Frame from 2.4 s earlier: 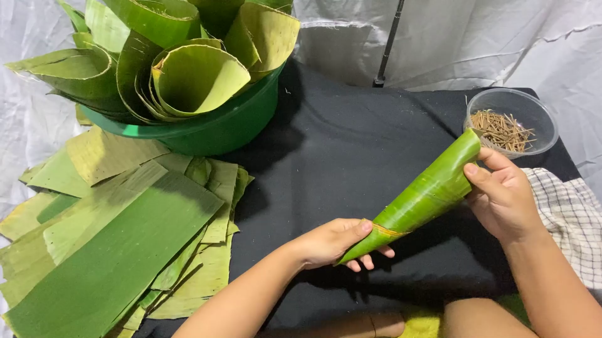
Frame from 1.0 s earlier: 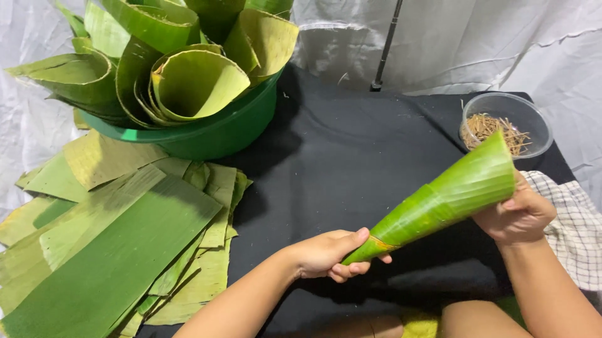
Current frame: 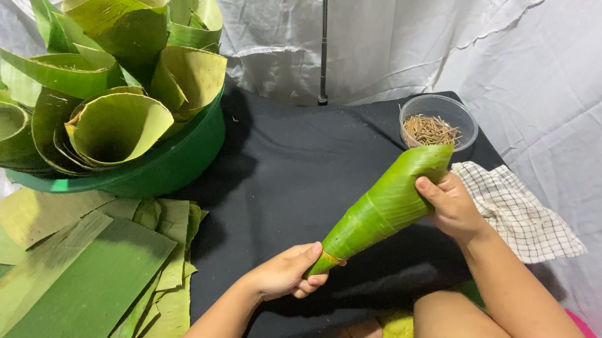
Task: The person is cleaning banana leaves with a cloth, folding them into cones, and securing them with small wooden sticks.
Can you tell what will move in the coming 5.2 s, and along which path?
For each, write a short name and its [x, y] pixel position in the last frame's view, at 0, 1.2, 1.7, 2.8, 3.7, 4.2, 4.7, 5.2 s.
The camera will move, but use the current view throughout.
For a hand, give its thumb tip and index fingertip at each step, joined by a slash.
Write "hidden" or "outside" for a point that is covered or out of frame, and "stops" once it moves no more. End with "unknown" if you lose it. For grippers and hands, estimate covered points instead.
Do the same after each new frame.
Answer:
glossy banana leaf cone: [386, 207] [346, 210] [361, 198] [364, 242] [364, 243] [354, 252] [342, 239] [346, 233]
left hand: [320, 241]/[342, 263] [326, 272]/[316, 207] [318, 256]/[319, 236] [305, 245]/[287, 192] [330, 280]/[337, 217] [328, 296]/[350, 268] [320, 257]/[344, 268] [336, 285]/[319, 222]
right hand: [420, 184]/[406, 180] [380, 224]/[366, 199] [404, 180]/[389, 164] [376, 226]/[367, 218] [365, 237]/[353, 242] [386, 236]/[372, 256] [357, 268]/[348, 250] [350, 251]/[346, 236]

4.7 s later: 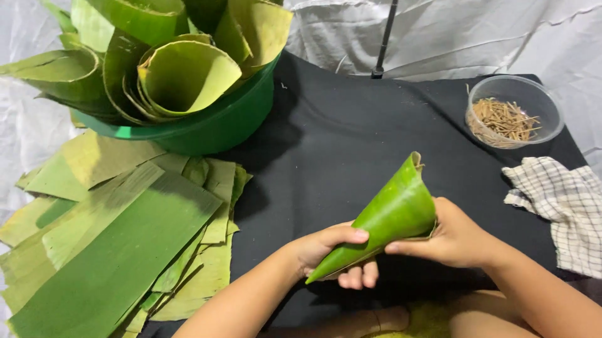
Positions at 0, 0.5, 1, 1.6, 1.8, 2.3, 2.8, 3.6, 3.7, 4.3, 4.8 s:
glossy banana leaf cone: [384, 221] [386, 215] [395, 222] [406, 199] [404, 196] [413, 167] [406, 176] [419, 110] [424, 115] [419, 123] [425, 123]
left hand: [360, 236]/[381, 250] [371, 265]/[360, 200] [369, 244]/[378, 228] [400, 256]/[408, 213] [402, 255]/[408, 244] [416, 178]/[408, 167] [396, 191]/[397, 175] [416, 127]/[401, 113] [423, 135]/[407, 123] [422, 137]/[409, 126] [426, 140]/[406, 123]
right hand: [396, 252]/[388, 232] [388, 234]/[385, 219] [412, 234]/[401, 226] [417, 255]/[413, 243] [419, 244]/[419, 240] [491, 178]/[476, 165] [477, 176]/[470, 163] [538, 120]/[535, 110] [507, 124]/[499, 119] [475, 148]/[474, 144] [483, 140]/[477, 130]

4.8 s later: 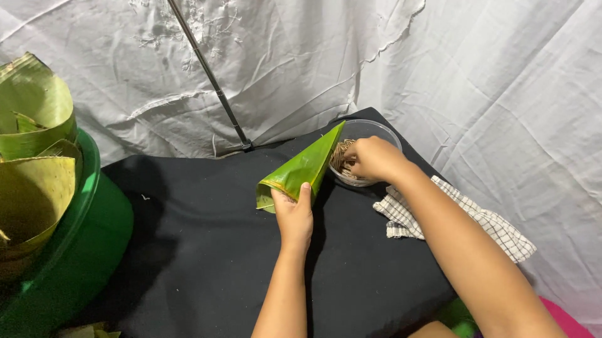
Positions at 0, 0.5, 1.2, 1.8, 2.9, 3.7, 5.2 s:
glossy banana leaf cone: [301, 171] [301, 171] [301, 171] [304, 176] [308, 175] [278, 170] [290, 157]
small wooden stick: hidden [338, 151] [305, 174] [312, 168] [313, 175] [288, 167] [287, 160]
left hand: [307, 187]/[285, 175] [307, 187]/[283, 174] [315, 187]/[301, 172] [319, 182]/[310, 172] [311, 184]/[309, 172] [305, 181]/[271, 171] [292, 174]/[279, 170]
right hand: [355, 169]/[349, 160] [348, 156]/[341, 146] [310, 174]/[308, 175] [318, 164]/[317, 163] [327, 166]/[318, 139] [309, 220]/[315, 189] [326, 209]/[324, 190]

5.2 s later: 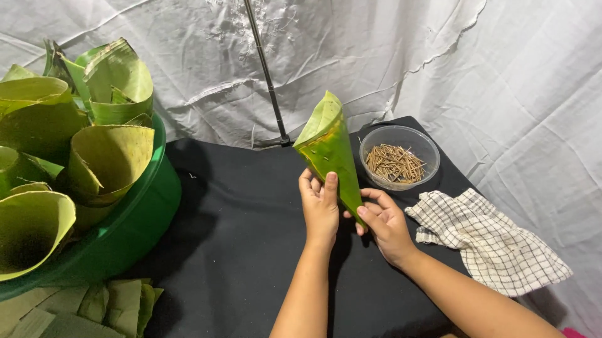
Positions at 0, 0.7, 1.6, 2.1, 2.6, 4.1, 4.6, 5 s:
glossy banana leaf cone: [329, 155] [313, 146] [307, 165] [312, 153] [301, 163] [381, 163] [263, 135] [13, 128]
small wooden stick: [326, 158] hidden [305, 145] hidden hidden hidden hidden hidden
left hand: [330, 171]/[316, 167] [330, 173]/[316, 161] [329, 176]/[326, 167] [326, 178]/[318, 166] [293, 182]/[321, 163] [367, 200]/[343, 156] [184, 226]/[145, 140] outside
right hand: [360, 208]/[359, 190] [354, 209]/[349, 198] [358, 210]/[358, 193] [349, 214]/[350, 202] [353, 211]/[358, 204] [404, 166]/[382, 165] [301, 142]/[285, 137] [19, 143]/[35, 130]

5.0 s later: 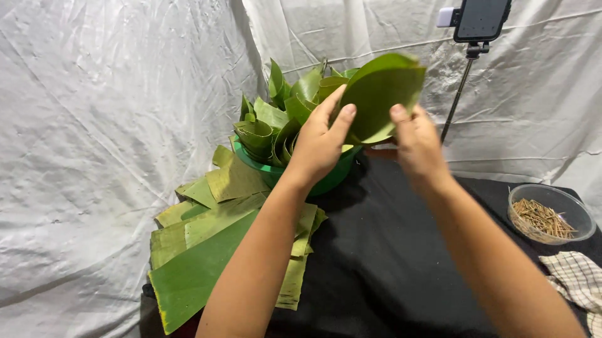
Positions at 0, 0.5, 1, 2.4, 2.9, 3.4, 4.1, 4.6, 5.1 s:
glossy banana leaf cone: [381, 99] [341, 137] stops
rectangular banana leaf with small splits: hidden hidden [299, 269] [281, 257] [283, 258] [293, 245] [487, 283] [506, 282] [506, 282]
white checkered cloth: [576, 280] [576, 280] [576, 280] [576, 280] [576, 280] [576, 280] [576, 280] outside [465, 254]
bunch of flat banana leaves with dark green top sheet: [207, 263] [207, 263] [207, 263] [237, 236] [232, 238] [228, 243] [297, 232] stops
left hand: [360, 108]/[353, 84] [325, 153]/[324, 134] [275, 270]/[263, 235] [246, 241]/[244, 220] [252, 248]/[266, 238] [256, 257]/[265, 242] [389, 299]/[389, 266] [391, 303]/[382, 257] [385, 291]/[384, 258]
right hand: [396, 105]/[387, 102] [345, 166]/[351, 136] [327, 234]/[319, 230] [303, 236]/[308, 207] [303, 238]/[310, 223] [317, 211]/[317, 209] [547, 260]/[541, 255] outside [433, 264]/[433, 231]

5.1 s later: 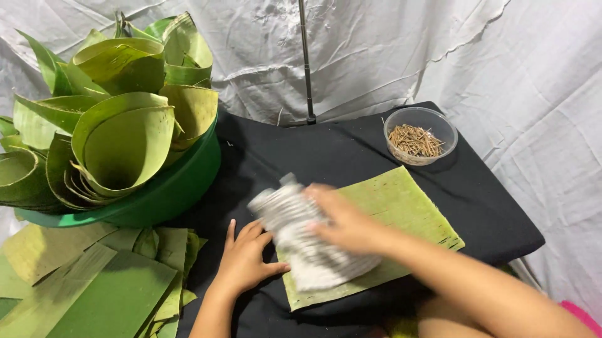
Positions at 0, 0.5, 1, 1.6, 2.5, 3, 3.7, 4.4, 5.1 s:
rectangular banana leaf with small splits: [372, 235] [372, 235] [372, 235] [372, 235] [366, 235] [353, 209] [357, 239] [355, 236] [357, 241]
white checkered cloth: [310, 235] [343, 210] [350, 223] [422, 223] [501, 193] [501, 193] [501, 193] [501, 193] [495, 207]
left hand: [287, 269]/[278, 233] [289, 268]/[280, 233] [289, 270]/[279, 234] [288, 271]/[277, 241] [304, 284]/[297, 283] [244, 223]/[219, 219] [299, 274]/[291, 234] [297, 276]/[288, 232] [287, 288]/[268, 233]
right hand: [314, 228]/[307, 193] [326, 232]/[316, 201] [326, 246]/[320, 211] [409, 243]/[388, 216] [453, 220]/[419, 203] [436, 197]/[428, 200] [426, 197]/[422, 191] [437, 191]/[431, 193] [501, 182]/[492, 169]

